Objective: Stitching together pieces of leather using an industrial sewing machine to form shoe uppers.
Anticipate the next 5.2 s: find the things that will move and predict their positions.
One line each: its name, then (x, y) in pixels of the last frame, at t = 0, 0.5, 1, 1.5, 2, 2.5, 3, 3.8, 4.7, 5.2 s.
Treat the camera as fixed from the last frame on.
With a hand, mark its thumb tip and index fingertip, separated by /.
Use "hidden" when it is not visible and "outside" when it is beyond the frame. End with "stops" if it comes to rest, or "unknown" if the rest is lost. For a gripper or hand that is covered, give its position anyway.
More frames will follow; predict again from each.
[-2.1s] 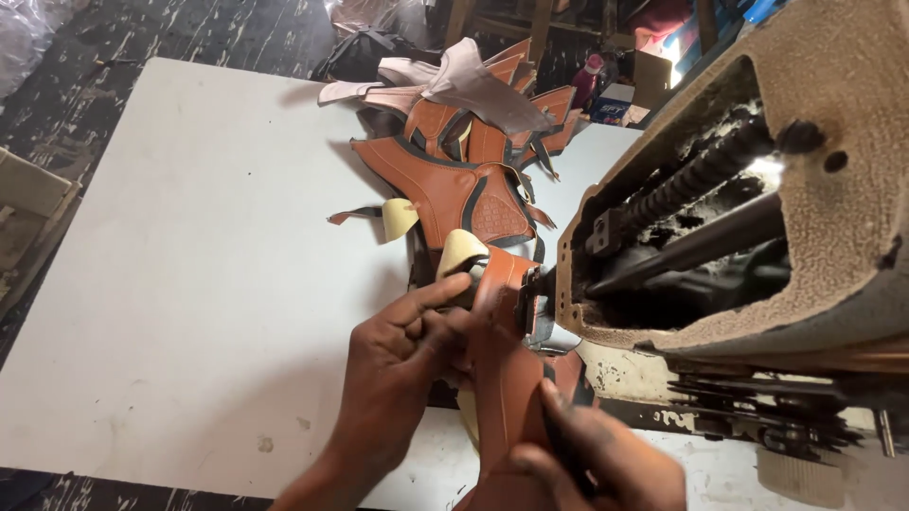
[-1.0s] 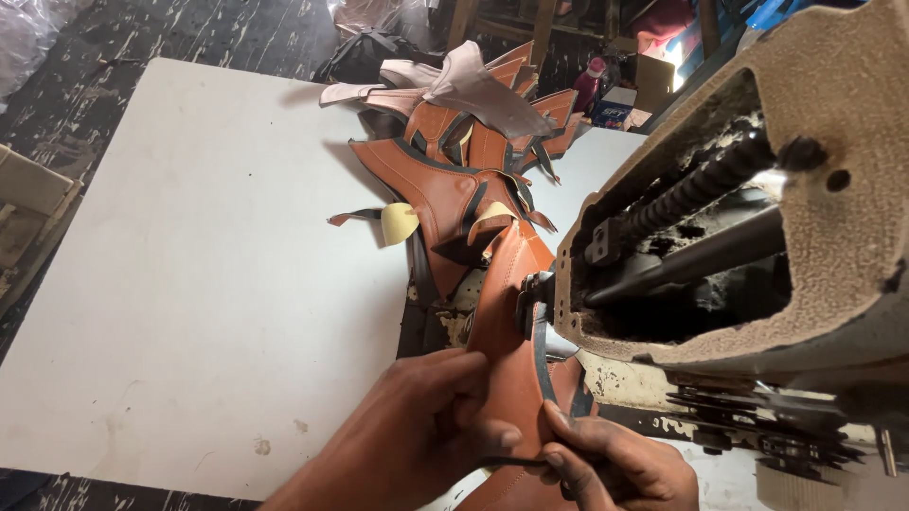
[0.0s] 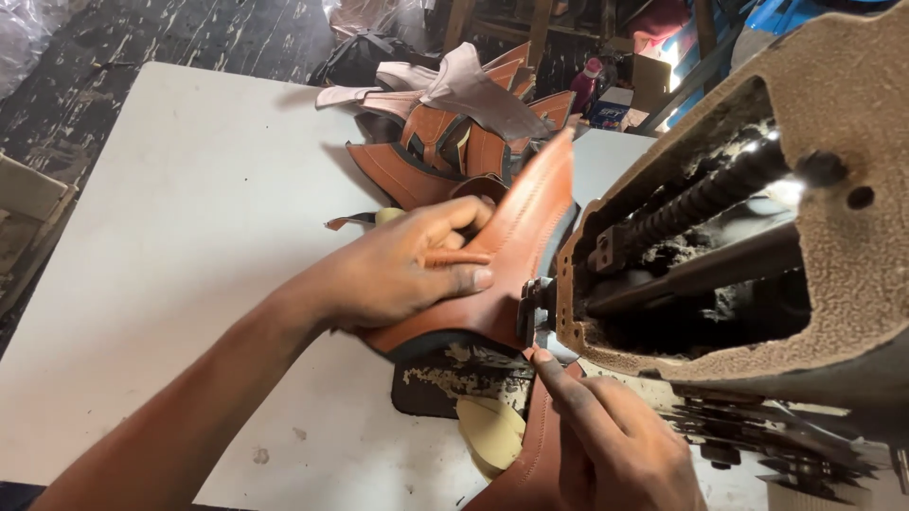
brown leather upper with textured patch: (479, 298) (494, 351) (501, 345) (504, 267) (516, 244) (497, 234) stops
brown leather upper with yellow toe loop: (540, 468) (540, 468) (545, 460) (548, 455) (550, 452) (524, 438) (513, 469) (478, 395) (458, 307) (478, 345)
left hand: (489, 283)/(499, 257) (476, 372)/(463, 323) (497, 373)/(464, 321) (518, 408)/(468, 337) (493, 373)/(479, 301) (505, 411)/(466, 325) (493, 369)/(467, 309) (497, 401)/(520, 295) (485, 329)/(500, 281) (502, 367)/(463, 330)
right hand: (568, 392)/(545, 347) (541, 422)/(544, 368) (561, 452)/(558, 425) (547, 411)/(547, 387) (532, 423)/(599, 402) (537, 442)/(574, 374) (544, 432)/(551, 393) (552, 436)/(548, 404) (581, 383)/(539, 334) (544, 443)/(544, 389)

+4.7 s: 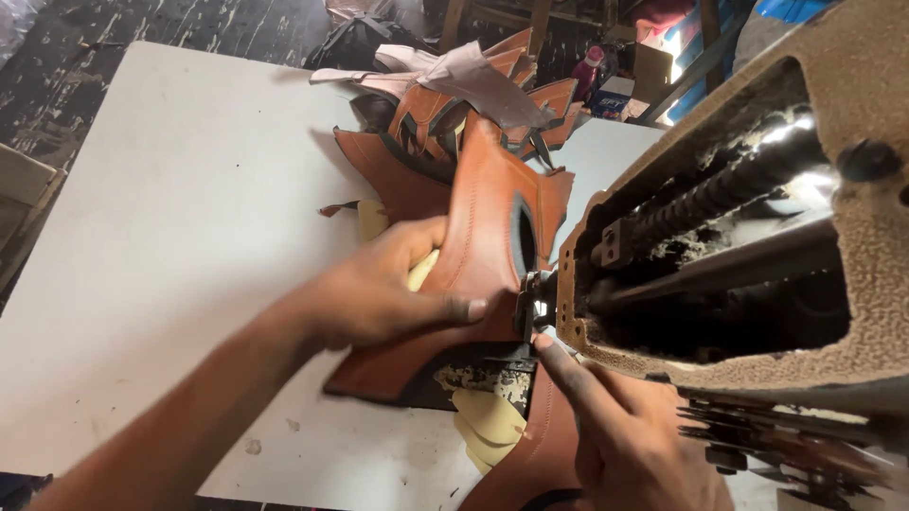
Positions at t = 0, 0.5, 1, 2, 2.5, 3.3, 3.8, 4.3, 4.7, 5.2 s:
brown leather upper with yellow toe loop: (462, 305) (480, 344) (491, 317) (507, 282) (482, 267) (482, 267) hidden hidden hidden hidden
brown leather upper with yellow toe loop: (540, 461) hidden hidden (528, 457) (513, 467) (473, 391) (469, 313) (472, 301) (479, 336) (494, 344)
brown leather upper with yellow toe loop: hidden hidden hidden hidden hidden (554, 491) (554, 491) (554, 491) (554, 491) (567, 473)
left hand: (489, 328)/(504, 277) (505, 366)/(465, 327) (548, 452)/(487, 360) (484, 342)/(490, 285) (503, 358)/(473, 272) (496, 390)/(522, 325) (502, 320)/(524, 283) (494, 325)/(505, 290) (498, 354)/(488, 319) (516, 380)/(476, 322)
right hand: (587, 383)/(545, 333) (548, 445)/(548, 390) (565, 434)/(558, 394) (541, 464)/(578, 426) (551, 441)/(557, 405) (543, 431)/(536, 404) (543, 411)/(539, 372) (588, 393)/(544, 334) (543, 419)/(558, 366) (567, 451)/(558, 420)

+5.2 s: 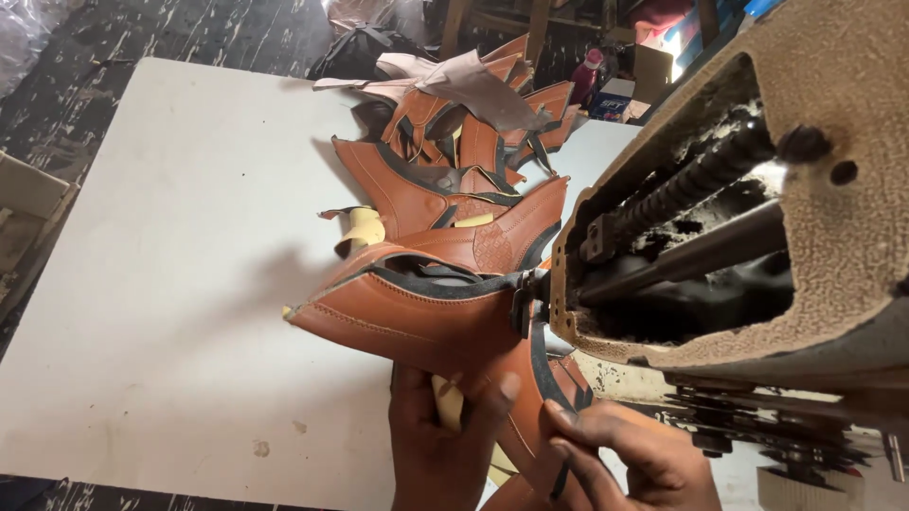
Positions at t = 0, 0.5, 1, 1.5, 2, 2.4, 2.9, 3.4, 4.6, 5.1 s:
brown leather upper with yellow toe loop: (480, 338) (487, 274) (498, 251) (515, 248) (461, 187) stops
brown leather upper with yellow toe loop: (544, 458) (557, 452) (566, 448) (517, 449) (476, 454) (460, 406) (448, 315) (445, 312) (479, 308) (499, 291)
brown leather upper with yellow toe loop: hidden hidden hidden hidden hidden (526, 475) (526, 475) (526, 475) hidden (562, 445)
left hand: (503, 373)/(464, 318) (507, 418)/(473, 362) (488, 362)/(478, 286) (474, 325)/(492, 284) (487, 367)/(469, 274) (486, 402)/(504, 284) (486, 311)/(517, 251) (471, 328)/(491, 273) (529, 449)/(465, 348) (485, 392)/(463, 319)
right hand: (556, 444)/(547, 414) (557, 412)/(551, 386) (539, 431)/(597, 407) (526, 423)/(540, 374) (540, 462)/(544, 420) (545, 448)/(542, 409) (537, 411)/(528, 366) (576, 396)/(538, 331) (547, 419)/(543, 383) (540, 434)/(595, 415)

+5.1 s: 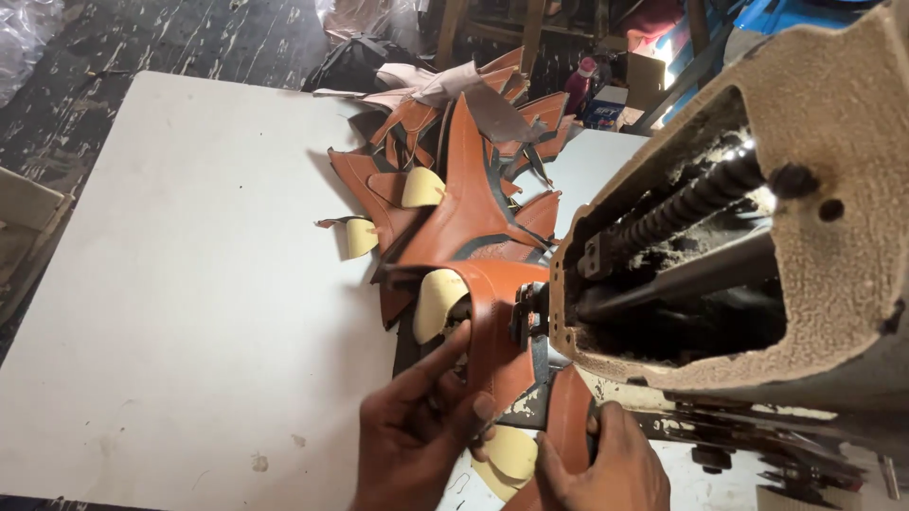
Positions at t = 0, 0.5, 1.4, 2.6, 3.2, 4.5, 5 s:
brown leather upper with yellow toe loop: (497, 305) (494, 294) (456, 277) hidden hidden hidden hidden
brown leather upper with yellow toe loop: (561, 454) (515, 447) (494, 434) (464, 307) (460, 340) (501, 255) (493, 259)
brown leather upper with yellow toe loop: hidden hidden (575, 445) (575, 445) (575, 445) (567, 439) (494, 454)
left hand: (485, 403)/(463, 331) (466, 353)/(475, 311) (510, 426)/(494, 300) (486, 316)/(501, 275) (490, 373)/(456, 311) (478, 368)/(469, 297) (470, 345)/(467, 284)
right hand: (539, 444)/(593, 425) (529, 455)/(552, 411) (563, 474)/(559, 442) (560, 423)/(542, 370) (534, 444)/(537, 391) (549, 447)/(597, 426) (524, 459)/(557, 405)

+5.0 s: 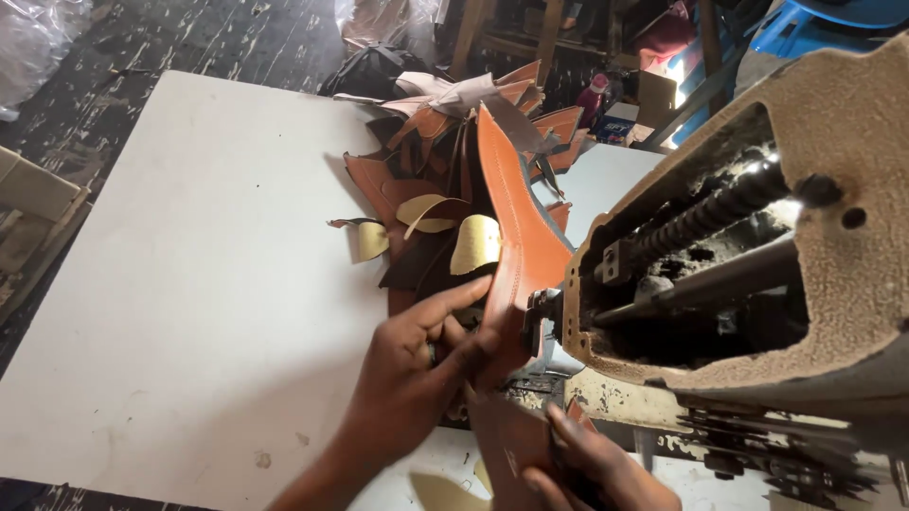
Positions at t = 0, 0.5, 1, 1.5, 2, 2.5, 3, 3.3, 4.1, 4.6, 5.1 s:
brown leather upper with yellow toe loop: (525, 263) (532, 257) (410, 228) stops
brown leather upper with yellow toe loop: (523, 461) (519, 472) (506, 456) (479, 393) (482, 314) (478, 311) (491, 371) (496, 368) (519, 276) (535, 275) (533, 265)
brown leather upper with yellow toe loop: hidden hidden (590, 457) (590, 457) (590, 457) (590, 457) hidden hidden (582, 468) (585, 473) (540, 470)
left hand: (489, 347)/(488, 286) (513, 376)/(483, 291) (518, 406)/(503, 294) (494, 390)/(528, 320) (507, 322)/(531, 286) (493, 341)/(507, 290) (512, 387)/(462, 336) (532, 406)/(465, 334) (499, 396)/(480, 319) (504, 358)/(500, 284) (512, 424)/(468, 331)
right hand: (536, 465)/(572, 412) (551, 445)/(559, 406) (570, 486)/(565, 457) (545, 437)/(539, 409) (549, 419)/(546, 379) (578, 413)/(554, 353) (555, 468)/(554, 420) (576, 458)/(568, 429) (566, 485)/(613, 449) (551, 481)/(614, 462) unknown

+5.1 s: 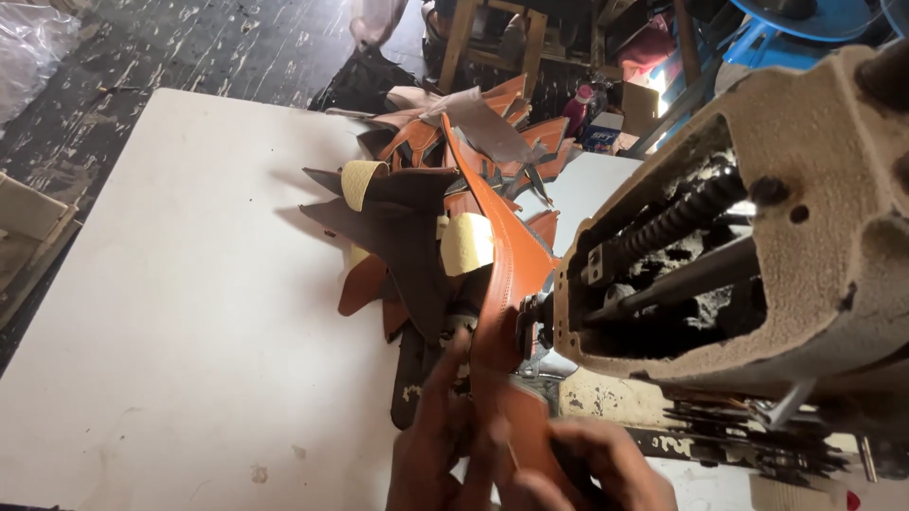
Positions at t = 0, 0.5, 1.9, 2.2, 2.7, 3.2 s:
brown leather upper with yellow toe loop: (516, 270) (516, 273) (437, 190) stops
brown leather upper with yellow toe loop: (523, 461) (515, 480) (470, 376) (465, 332) (467, 356) (461, 362)
left hand: (502, 425)/(457, 336) (491, 383)/(469, 318) (497, 364)/(525, 318) (503, 326)/(524, 297) (488, 354)/(497, 330) (482, 381)/(473, 341)

